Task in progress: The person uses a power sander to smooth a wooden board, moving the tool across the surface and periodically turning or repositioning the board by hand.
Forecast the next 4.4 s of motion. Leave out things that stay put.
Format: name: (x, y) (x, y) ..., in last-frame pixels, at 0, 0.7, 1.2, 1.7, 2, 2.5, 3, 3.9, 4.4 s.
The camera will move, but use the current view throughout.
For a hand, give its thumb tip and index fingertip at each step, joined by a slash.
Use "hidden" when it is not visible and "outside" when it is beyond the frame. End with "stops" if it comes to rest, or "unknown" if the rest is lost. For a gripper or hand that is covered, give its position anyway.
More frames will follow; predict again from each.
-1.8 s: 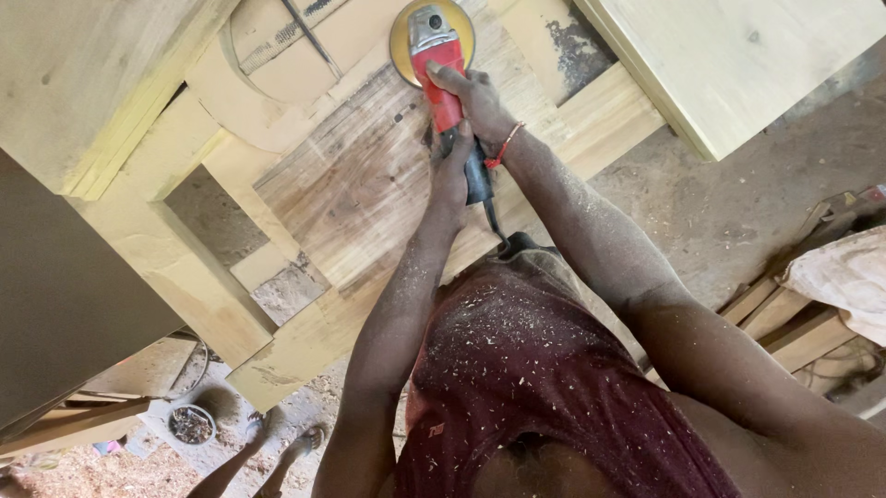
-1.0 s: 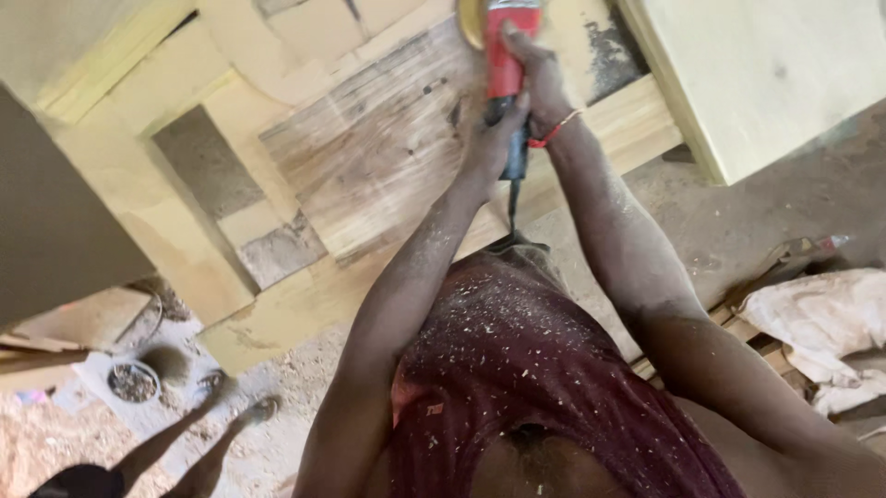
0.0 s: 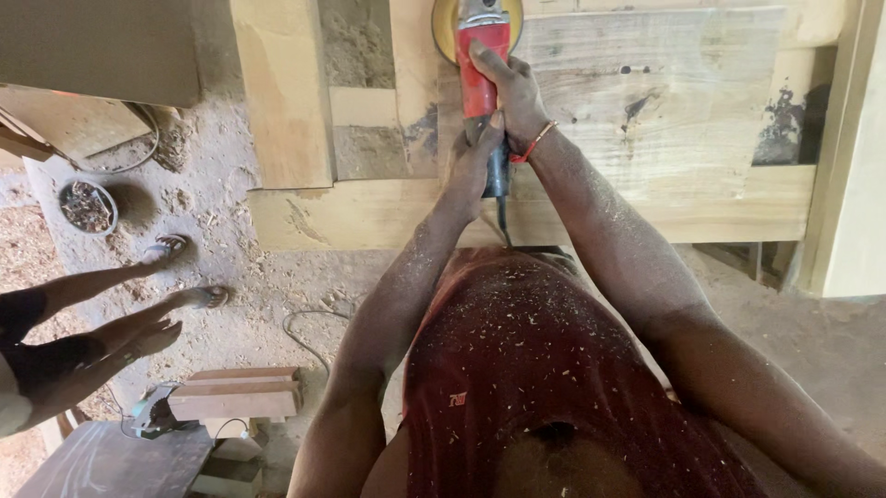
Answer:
red power sander with yellow disc: (482, 69) (510, 74) (661, 87) (753, 91) (735, 100) (699, 69) (665, 61) (721, 60) (715, 81)
left hand: (496, 117)/(503, 135) (520, 124)/(520, 141) (661, 136)/(647, 151) (756, 137)/(728, 160) (740, 142)/(711, 161) (700, 113)/(679, 132) (661, 108)/(644, 130) (716, 104)/(686, 128) (705, 124)/(681, 140)
right hand: (479, 50)/(470, 65) (510, 54)/(496, 62) (677, 59)/(647, 70) (783, 68)/(747, 75) (757, 77)/(720, 84) (716, 49)/(680, 64) (683, 38)/(650, 55) (746, 38)/(698, 52) (745, 59)/(702, 70)

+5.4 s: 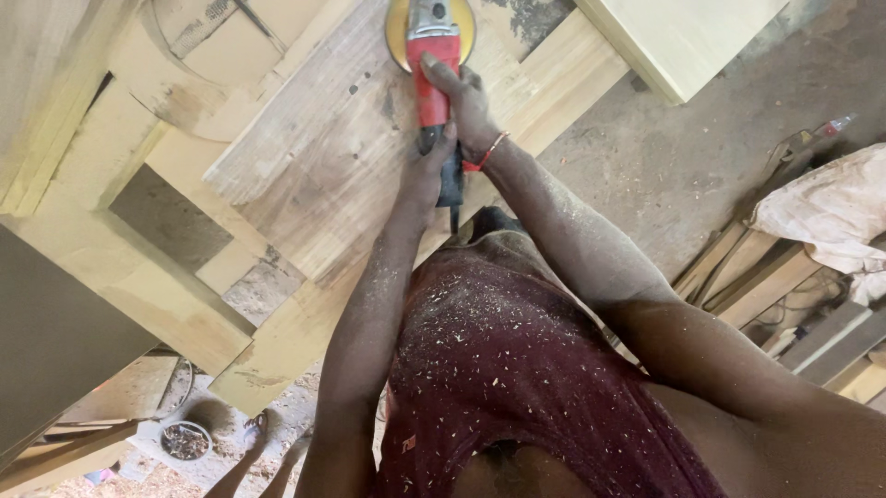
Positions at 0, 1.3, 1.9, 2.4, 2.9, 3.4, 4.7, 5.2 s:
red power sander with yellow disc: (433, 83) (468, 110) (471, 113) (478, 117) (425, 144) (471, 136) (334, 214) (334, 215)
knotted wooden board: (349, 125) (349, 125) (349, 125) (349, 125) (349, 125) (349, 125) (346, 139) (375, 127)
left hand: (448, 129)/(457, 138) (481, 155)/(479, 164) (480, 160)/(478, 167) (486, 163)/(487, 170) (442, 187)/(446, 190) (491, 179)/(497, 180) (372, 234)/(392, 229) (365, 240)/(386, 230)
right hand: (429, 58)/(422, 68) (472, 90)/(461, 95) (473, 93)/(464, 98) (483, 97)/(471, 102) (421, 129)/(422, 124) (467, 114)/(456, 125) (309, 215)/(316, 212) (309, 213)/(320, 208)

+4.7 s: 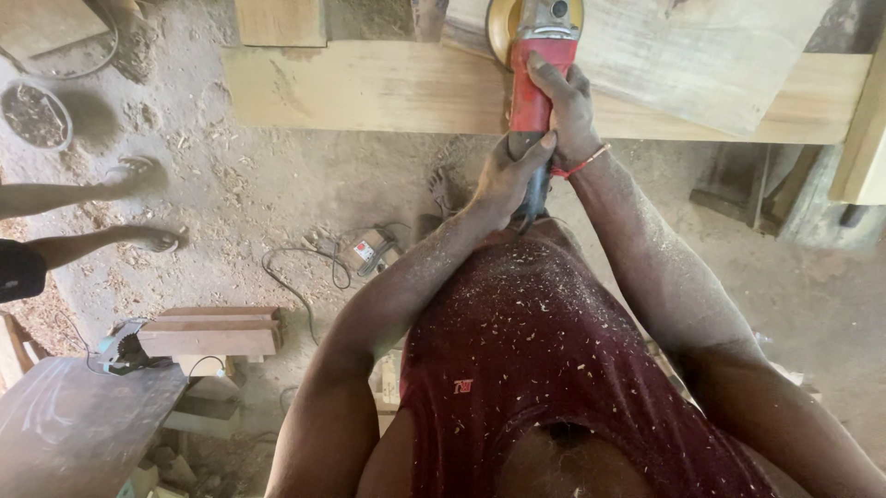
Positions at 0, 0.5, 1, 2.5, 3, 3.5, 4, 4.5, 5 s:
red power sander with yellow disc: (534, 86) (528, 86) (515, 82) outside (605, 1) (684, 68) (558, 9) (700, 120) (755, 176)
knotted wooden board: (640, 30) (656, 49) (669, 38) (610, 62) stops
left hand: (548, 138)/(544, 150) (538, 137)/(534, 146) (536, 132)/(527, 138) outside/(589, 30) (608, 48)/(597, 77) (682, 118)/(655, 135) (562, 60)/(563, 79) (689, 168)/(663, 180) (739, 221)/(703, 224)
right hand: (534, 61)/(520, 66) (529, 60)/(518, 66) (516, 55)/(514, 60) outside outside (707, 41)/(685, 43) outside (715, 99)/(696, 98) (781, 161)/(757, 153)

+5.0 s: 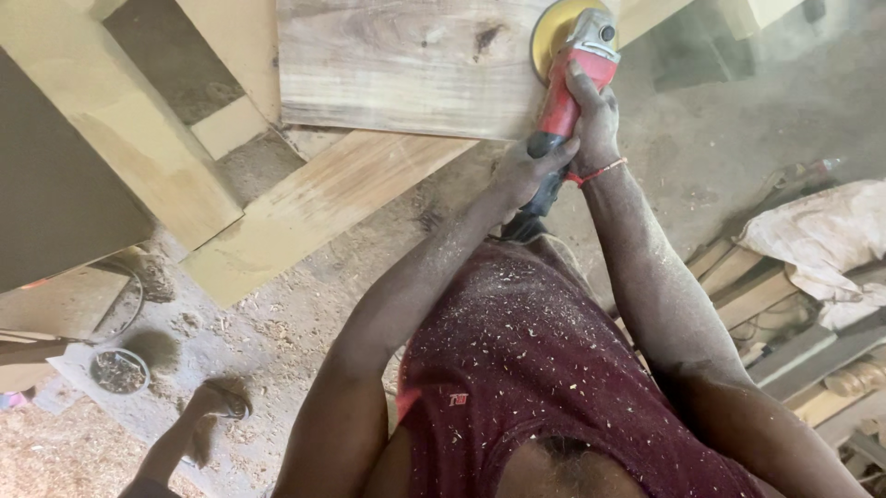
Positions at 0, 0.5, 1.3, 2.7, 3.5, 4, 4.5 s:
red power sander with yellow disc: (569, 94) (330, 48) (562, 55) (402, 18) (573, 74) (332, 108) (474, 131)
left hand: (574, 145)/(565, 158) (343, 90)/(366, 102) (566, 101)/(561, 124) (409, 57)/(431, 82) (583, 125)/(575, 145) (355, 152)/(373, 153) (492, 178)/(498, 190)
right hand: (574, 71)/(562, 70) (310, 27)/(346, 31) (568, 23)/(558, 26) outside/(387, 4) (586, 50)/(577, 44) (311, 101)/(336, 98) (462, 112)/(474, 102)

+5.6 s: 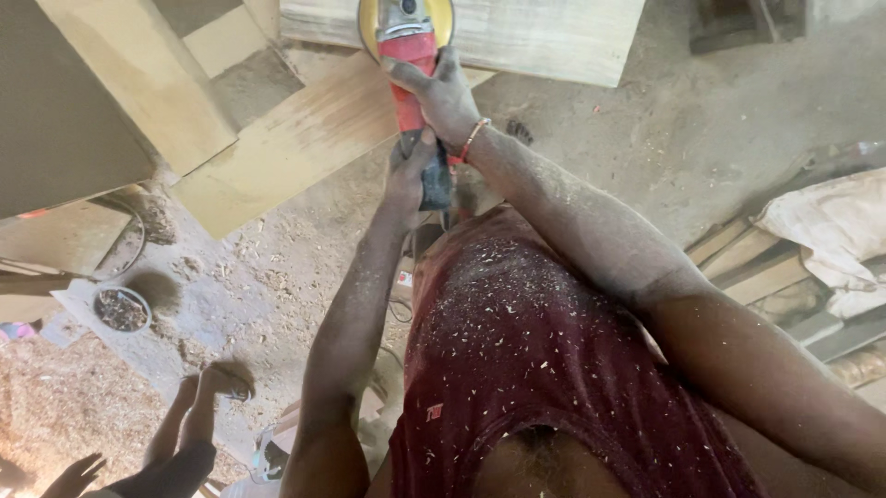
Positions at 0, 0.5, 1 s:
red power sander with yellow disc: (411, 83) (587, 91) (599, 91)
left hand: (429, 133)/(442, 141) (594, 146)/(587, 144) (610, 169)/(594, 139)
right hand: (393, 62)/(413, 45) (585, 68)/(578, 66) (587, 96)/(584, 82)

